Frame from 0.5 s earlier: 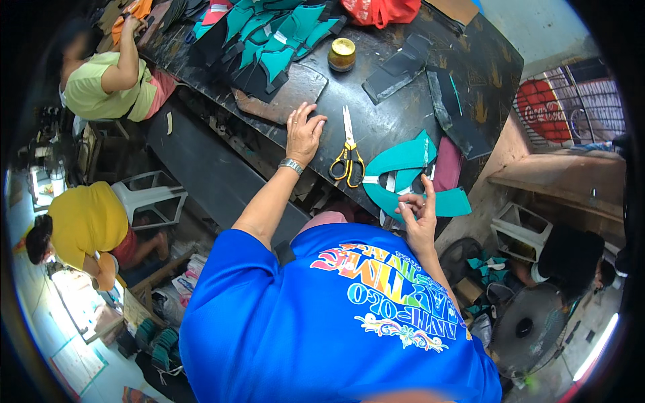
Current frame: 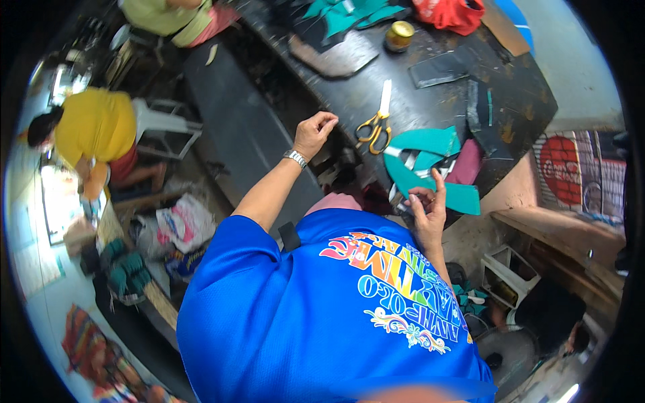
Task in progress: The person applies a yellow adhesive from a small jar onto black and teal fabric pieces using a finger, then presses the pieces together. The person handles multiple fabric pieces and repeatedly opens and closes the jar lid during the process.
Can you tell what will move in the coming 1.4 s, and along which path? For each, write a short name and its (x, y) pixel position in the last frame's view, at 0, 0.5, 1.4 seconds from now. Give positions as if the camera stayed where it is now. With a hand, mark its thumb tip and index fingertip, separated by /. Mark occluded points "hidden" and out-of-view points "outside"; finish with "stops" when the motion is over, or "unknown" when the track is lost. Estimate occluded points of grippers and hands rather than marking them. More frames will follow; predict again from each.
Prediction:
left hand: (333, 124)/(332, 122) (271, 257)/(272, 262) (233, 272)/(240, 270)
right hand: (411, 197)/(434, 170) (351, 241)/(355, 207) (300, 232)/(302, 207)

